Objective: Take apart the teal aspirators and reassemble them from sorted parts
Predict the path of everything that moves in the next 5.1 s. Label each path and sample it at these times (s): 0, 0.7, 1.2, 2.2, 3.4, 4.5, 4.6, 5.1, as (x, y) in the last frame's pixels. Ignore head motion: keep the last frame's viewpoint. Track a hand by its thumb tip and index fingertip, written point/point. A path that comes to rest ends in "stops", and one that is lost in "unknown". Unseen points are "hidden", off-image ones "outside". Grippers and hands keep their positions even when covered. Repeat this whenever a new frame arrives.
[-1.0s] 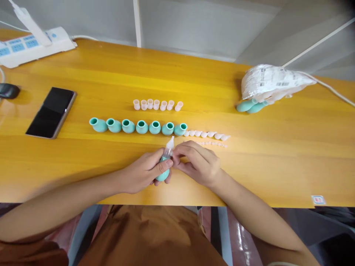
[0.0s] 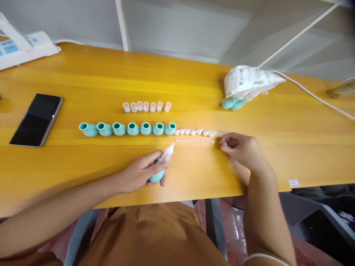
teal aspirator bulb: (157, 174) (157, 173) (156, 176) (150, 172) (153, 173) (155, 170) (156, 169) (156, 166)
clear plastic tube: (165, 157) (167, 161) (168, 175) (164, 171) (163, 173) (166, 168) (167, 167) (167, 164)
white nozzle tip: (170, 149) (175, 155) (179, 174) (171, 171) (169, 173) (169, 166) (170, 165) (169, 162)
tiny pink valve: hidden hidden hidden hidden (175, 176) (216, 142) stops
left hand: (169, 161)/(164, 170) (171, 166)/(165, 173) (173, 184)/(166, 184) (170, 177)/(170, 171) (169, 175)/(168, 172) (167, 170)/(165, 168) (166, 169)/(164, 167) (168, 169)/(164, 165)
right hand: (221, 144)/(222, 144) (229, 137)/(224, 137) (174, 176)/(170, 172) (173, 173)/(167, 169) (174, 177)/(178, 172) (218, 140)/(225, 140) (218, 140)/(224, 140) (231, 139)/(230, 139)

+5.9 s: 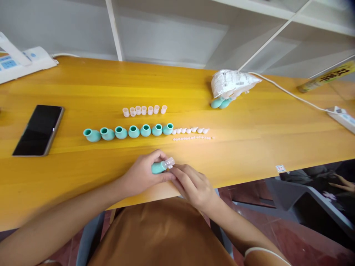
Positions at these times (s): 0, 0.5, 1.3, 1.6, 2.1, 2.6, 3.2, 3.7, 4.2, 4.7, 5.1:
teal aspirator bulb: (159, 168) (160, 170) (162, 169) (163, 176) (160, 171) (112, 166) (73, 138) stops
teal aspirator bulb: (225, 103) (225, 103) (225, 103) (225, 103) (225, 103) (225, 103) (225, 103) (225, 103) (225, 103) (225, 103) (260, 84)
clear plastic tube: (169, 163) (170, 166) (173, 164) (176, 175) (180, 174) (205, 116) (171, 109) stops
white nozzle tip: (170, 167) (218, 130) (211, 131) stops
left hand: (174, 175)/(167, 166) (171, 179)/(167, 170) (166, 174)/(166, 157) (173, 184)/(167, 166) (175, 181)/(162, 162) (121, 169)/(115, 161) (75, 137)/(69, 132) (77, 141)/(70, 133) (42, 137)/(14, 118) (147, 163)/(161, 161) (154, 164)/(164, 166)
right hand: (173, 176)/(165, 169) (218, 131)/(216, 129) (217, 143)/(211, 139) (168, 181)/(168, 174) (183, 166)/(172, 167) (194, 117)/(193, 114) (166, 114)/(167, 114) (166, 117)/(167, 113) (237, 83)/(241, 78) (230, 99)/(234, 87) (275, 84)/(278, 84)

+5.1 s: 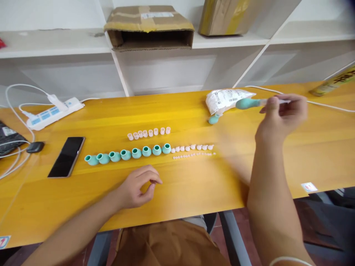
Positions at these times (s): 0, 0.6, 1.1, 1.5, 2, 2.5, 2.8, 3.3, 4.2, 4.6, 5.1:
teal aspirator bulb: (247, 103) (149, 179) (149, 183) (152, 186) (150, 183) (149, 181) (150, 182) (150, 184) (156, 189) (154, 187) (155, 190)
clear plastic tube: (265, 102) (163, 172) (161, 172) (162, 174) (160, 171) (160, 171) (161, 172) (162, 172) (165, 178) stops
white nozzle tip: (282, 101) hidden hidden hidden hidden hidden hidden hidden hidden hidden (166, 176)
left hand: (153, 183)/(161, 185) (160, 184)/(158, 173) (159, 182)/(155, 175) (161, 184)/(159, 178) (159, 181)/(156, 176) (160, 180)/(155, 175) (160, 181)/(156, 177) (159, 184)/(158, 177) (160, 187)/(162, 182) (161, 185)/(158, 181) (161, 188)/(161, 183)
right hand: (264, 101)/(267, 100) (162, 178)/(161, 171) (165, 175)/(159, 171) (165, 177)/(161, 175) (165, 174)/(158, 170) (166, 174)/(157, 170) (165, 174)/(158, 173) (167, 173)/(161, 170) (167, 178)/(168, 181) (168, 175)/(168, 178) (191, 155)/(192, 157)

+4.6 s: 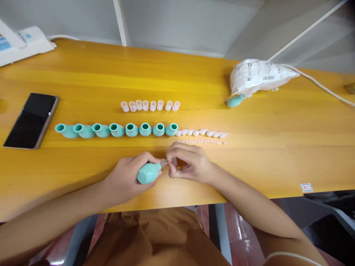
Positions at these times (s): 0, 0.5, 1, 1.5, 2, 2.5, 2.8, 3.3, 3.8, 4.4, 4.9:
teal aspirator bulb: (149, 173) (150, 177) (153, 180) (153, 180) (153, 181) (153, 181) (151, 180) (148, 176) (149, 180) (144, 186) (144, 189)
clear plastic tube: (163, 163) (163, 166) (164, 169) (163, 168) (164, 169) (164, 169) (165, 171) (170, 178) (163, 181) (160, 191) (157, 192)
white nozzle tip: hidden (166, 162) (166, 166) (165, 165) (166, 166) (166, 166) (168, 169) (180, 180) (175, 183) (167, 180) (161, 182)
tiny pink valve: hidden (202, 146) (228, 143) (227, 142) (225, 144) (224, 144) (230, 145) stops
left hand: (158, 173)/(155, 168) (157, 176)/(159, 171) (156, 179)/(161, 174) (155, 179)/(162, 173) (155, 179)/(162, 174) (155, 179)/(161, 174) (158, 180)/(161, 174) (161, 186)/(164, 175) (168, 190)/(164, 187) (162, 185)/(164, 177) (159, 187)/(162, 185)
right hand: (169, 162)/(170, 167) (206, 143)/(210, 146) (230, 143)/(231, 146) (235, 141)/(230, 140) (235, 144)/(226, 145) (235, 146)/(224, 144) (239, 144)/(229, 145) (172, 189)/(174, 177) (171, 189)/(170, 182) (169, 182)/(167, 173) (168, 190)/(165, 179)

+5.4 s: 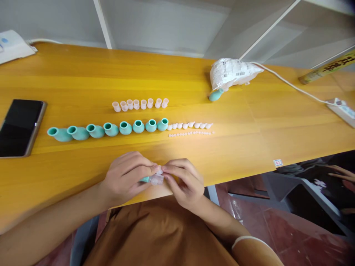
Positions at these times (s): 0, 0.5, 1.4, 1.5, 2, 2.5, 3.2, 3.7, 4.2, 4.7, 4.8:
teal aspirator bulb: (145, 180) (148, 181) (148, 177) (148, 177) (149, 176) (149, 176) (145, 172) (147, 176) (151, 178) (153, 171) (152, 171)
clear plastic tube: (157, 180) (159, 182) (161, 177) (159, 177) (157, 178) (158, 178) (157, 173) (160, 178) (158, 179) (162, 171) (162, 170)
white nozzle tip: (159, 170) (161, 174) (160, 171) (160, 170) (160, 170) (160, 169) (160, 168) (162, 168) (218, 124) (214, 127) (214, 127)
tiny pink valve: hidden hidden (175, 169) (197, 153) (214, 132) (213, 132) (213, 134) (213, 134) hidden hidden hidden
right hand: (166, 175)/(161, 168) (167, 177)/(164, 174) (180, 165)/(180, 165) (204, 148)/(205, 147) (216, 133)/(216, 133) (215, 135)/(214, 132) (187, 161)/(185, 152) (170, 172)/(160, 164) (219, 123)/(220, 123) (229, 127)/(227, 125) (203, 153)/(202, 142)

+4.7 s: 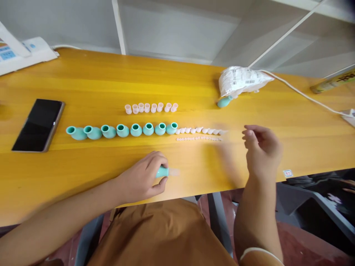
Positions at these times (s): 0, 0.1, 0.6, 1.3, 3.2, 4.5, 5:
teal aspirator bulb: (162, 172) (161, 173) (162, 193) (43, 145) (72, 149) stops
teal aspirator bulb: (224, 102) (224, 102) (224, 102) (224, 102) (224, 102) (140, 165) (139, 165)
clear plastic tube: (174, 173) (174, 172) (188, 202) (188, 105) (180, 108) stops
white nozzle tip: hidden hidden hidden hidden hidden (168, 158) (158, 162)
left hand: (164, 175)/(167, 172) (164, 175)/(167, 172) (174, 206)/(166, 195) (48, 144)/(38, 133) (137, 155)/(146, 161) (161, 168)/(153, 166) (162, 168)/(159, 160)
right hand: (237, 133)/(235, 131) (212, 158)/(210, 147) (187, 205)/(182, 196) (187, 108)/(186, 108) (227, 93)/(227, 93) (170, 159)/(172, 155) (159, 165)/(165, 161)

